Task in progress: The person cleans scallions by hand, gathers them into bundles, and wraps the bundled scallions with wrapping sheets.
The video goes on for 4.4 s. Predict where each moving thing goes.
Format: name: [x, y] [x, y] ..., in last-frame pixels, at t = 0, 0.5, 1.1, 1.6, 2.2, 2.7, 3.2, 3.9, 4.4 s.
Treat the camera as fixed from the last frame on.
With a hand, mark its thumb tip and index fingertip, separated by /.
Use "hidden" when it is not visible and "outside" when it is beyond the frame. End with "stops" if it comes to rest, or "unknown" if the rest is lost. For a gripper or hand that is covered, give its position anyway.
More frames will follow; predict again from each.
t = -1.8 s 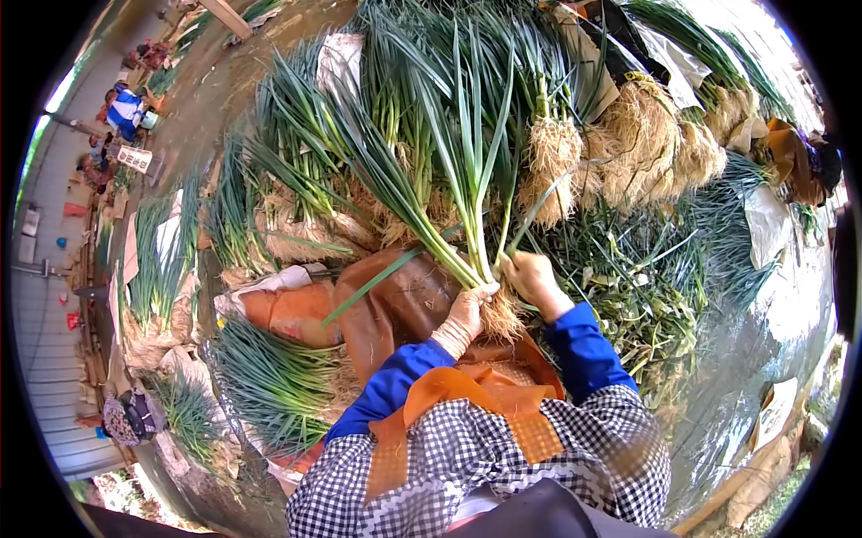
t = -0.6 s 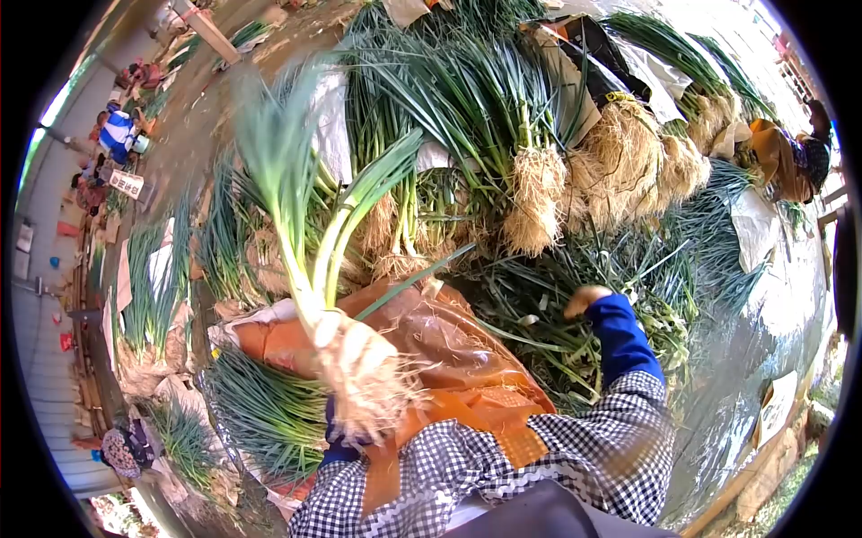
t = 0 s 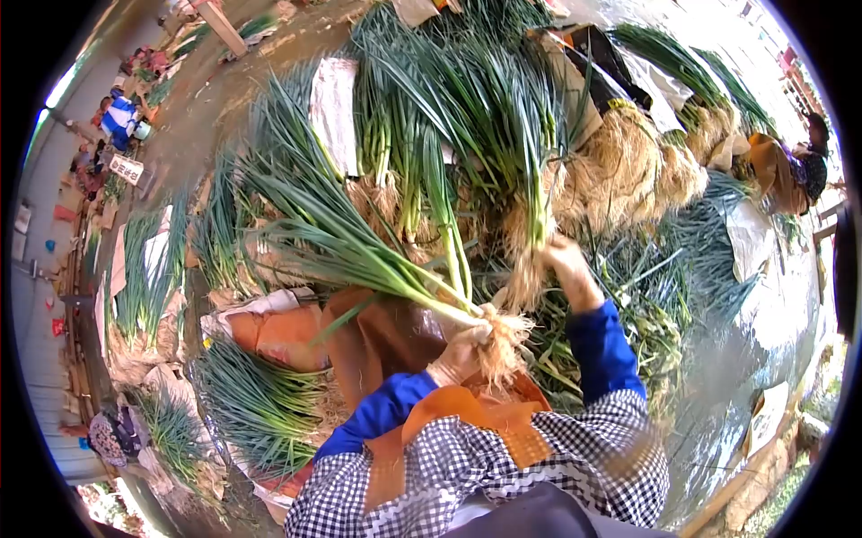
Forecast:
bunch of scallions with roots: [388, 273] [423, 262] [430, 259] [433, 258] [438, 252] [429, 248] [424, 240] [424, 245] [420, 239]
left hand: [489, 328]/[502, 302] [504, 316]/[505, 305] [512, 325]/[508, 318] [495, 324]/[499, 315] [472, 308]/[479, 309] [475, 308]/[486, 303] [452, 311]/[466, 299] [471, 307]/[476, 305] [490, 307]/[487, 296]
right hand: [538, 249]/[532, 250] [536, 314]/[543, 325] [503, 260]/[510, 274] [546, 265]/[536, 273] [565, 275]/[545, 286] [531, 329]/[537, 346] [485, 273]/[479, 280] [519, 282]/[505, 285] [495, 241]/[509, 247]

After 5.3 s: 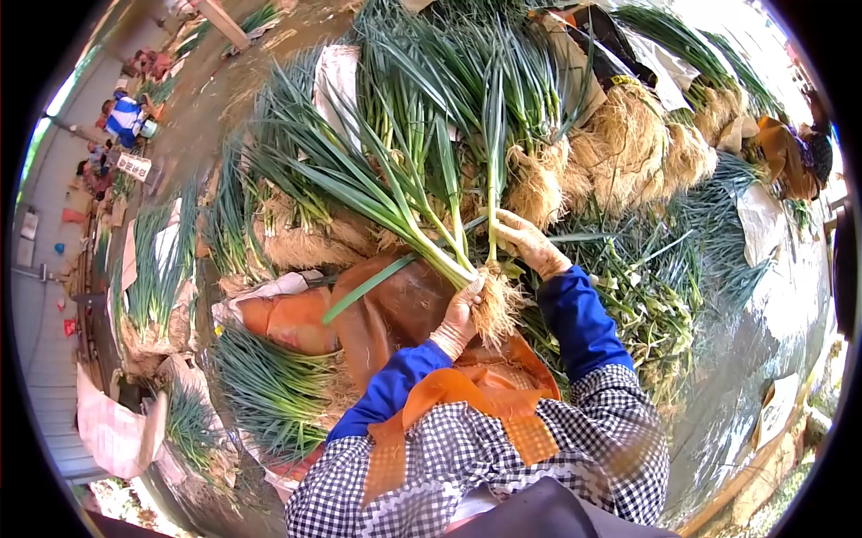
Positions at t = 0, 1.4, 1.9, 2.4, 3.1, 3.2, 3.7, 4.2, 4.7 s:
left hand: [479, 278]/[486, 272] [472, 274]/[484, 275] [453, 272]/[475, 268] [449, 272]/[469, 270] [456, 274]/[469, 272] [457, 271]/[471, 270] [484, 293]/[487, 289] [478, 292]/[493, 282] [433, 292]/[456, 280]
right hand: [496, 225]/[484, 215] [502, 275]/[499, 251] [515, 276]/[515, 261] [483, 262]/[477, 267] [510, 307]/[511, 274] [527, 287]/[535, 267] [497, 259]/[502, 254] [504, 259]/[504, 256] [580, 252]/[593, 236]

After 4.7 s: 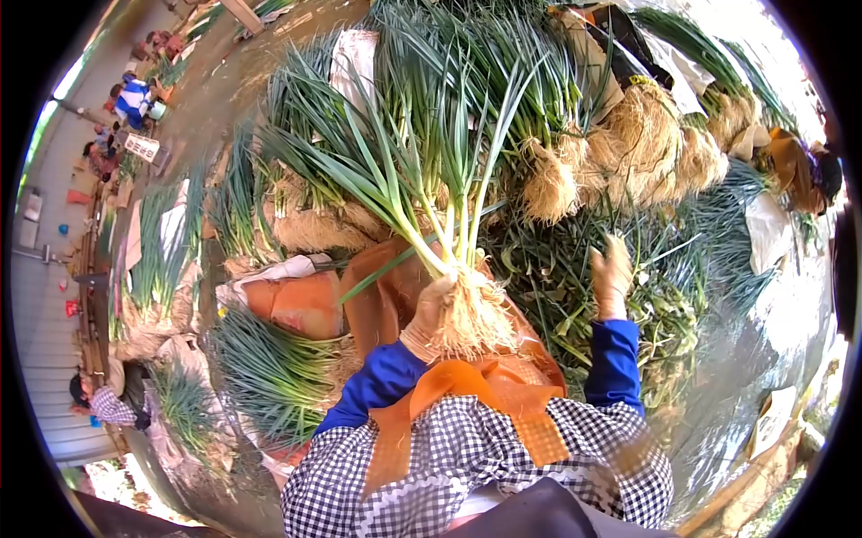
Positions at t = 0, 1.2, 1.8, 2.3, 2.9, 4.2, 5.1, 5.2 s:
bunch of scallions with roots: [431, 208] [100, 362] [281, 407] stops
bunch of scallions with roots: hidden hidden hidden [440, 111] [405, 114] [444, 167] [442, 175] [443, 176]
left hand: [450, 279]/[474, 268] [80, 417]/[69, 374] [299, 413]/[305, 409] [324, 406]/[309, 416] [312, 307]/[314, 297] [463, 272]/[480, 269] [449, 268]/[458, 268] [447, 266]/[459, 265]
right hand: [594, 248]/[608, 233] [393, 258]/[386, 249] [571, 223]/[584, 220] [564, 265]/[573, 243] [395, 140]/[416, 142] [484, 213]/[476, 219] [483, 265]/[488, 274] [526, 304]/[537, 301]

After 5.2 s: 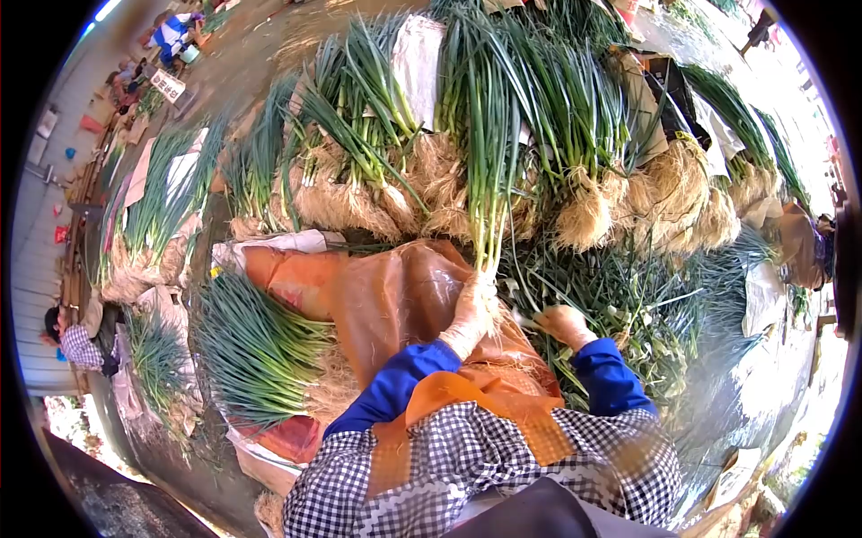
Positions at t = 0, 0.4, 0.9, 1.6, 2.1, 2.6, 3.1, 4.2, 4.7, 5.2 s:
bunch of scallions with roots: [490, 182] [490, 181] [490, 177] [493, 184] [486, 181] [489, 183] [487, 183] [485, 201] [470, 195] [469, 191]
left hand: [481, 270]/[492, 271] [498, 278]/[495, 270] [485, 270]/[494, 274] [493, 271]/[495, 266] [492, 274]/[496, 265] [489, 267]/[495, 262] [485, 276]/[498, 277] [516, 284]/[513, 284] [490, 276]/[497, 284] [475, 277]/[481, 287]
right hand: [541, 322]/[550, 321] [494, 226]/[513, 227] [516, 203]/[497, 202] [516, 306]/[518, 315] [489, 233]/[500, 241] [531, 257]/[535, 256] [541, 262]/[543, 262] [522, 252]/[537, 269] [562, 314]/[580, 309] [498, 256]/[491, 271]

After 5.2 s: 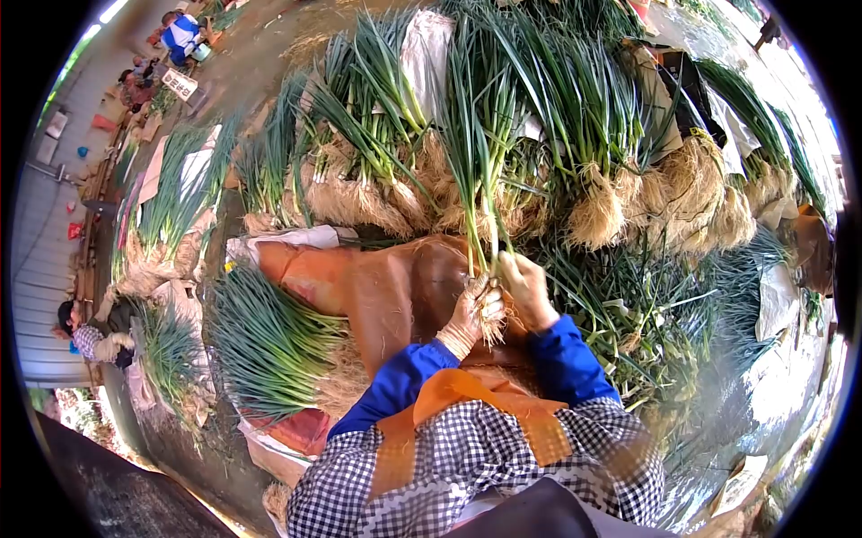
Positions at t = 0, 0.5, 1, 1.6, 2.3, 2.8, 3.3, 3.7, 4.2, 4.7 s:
bunch of scallions with roots: [478, 188] [401, 159] [414, 172] [444, 198] [447, 198] [450, 200] [447, 196] [413, 173] [452, 189] [452, 191]
left hand: [483, 276]/[489, 286] [441, 239]/[455, 238] [468, 256]/[471, 255] [515, 283]/[513, 277] [510, 284]/[505, 267] [503, 272]/[509, 267] [487, 278]/[495, 271] [421, 252]/[432, 242] [507, 276]/[510, 271] [504, 275]/[502, 269]
right hand: [506, 255]/[499, 269] [517, 191]/[522, 195] [468, 181]/[490, 187] [512, 222]/[520, 222] [504, 227]/[516, 230] [550, 252]/[548, 257] [509, 213]/[503, 216] [512, 197]/[519, 209] [508, 225]/[506, 227] [525, 302]/[527, 306]

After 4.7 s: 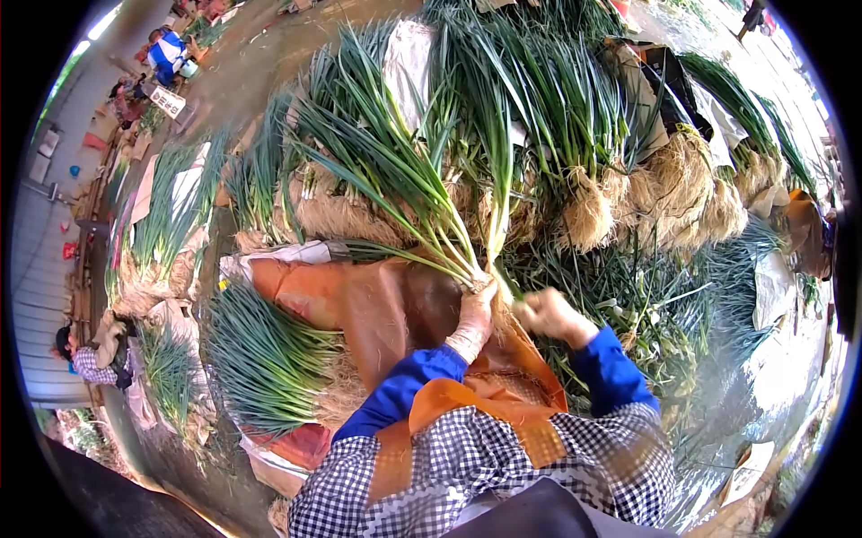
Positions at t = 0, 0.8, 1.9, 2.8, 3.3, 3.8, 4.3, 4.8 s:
bunch of scallions with roots: [439, 202] [441, 198] [442, 200] [435, 194] [436, 196] [419, 190] [431, 196] [425, 197]
left hand: [495, 283]/[492, 277] [479, 281]/[490, 274] [500, 275]/[502, 270] [486, 278]/[494, 267] [478, 274]/[492, 270] [458, 264]/[466, 258] [484, 274]/[481, 258] [466, 269]/[473, 264]
right hand: [517, 309]/[519, 313] [492, 252]/[483, 256] [541, 232]/[540, 242] [547, 278]/[556, 280] [501, 242]/[476, 248] [514, 322]/[526, 323] [478, 244]/[481, 253] [525, 287]/[528, 289]

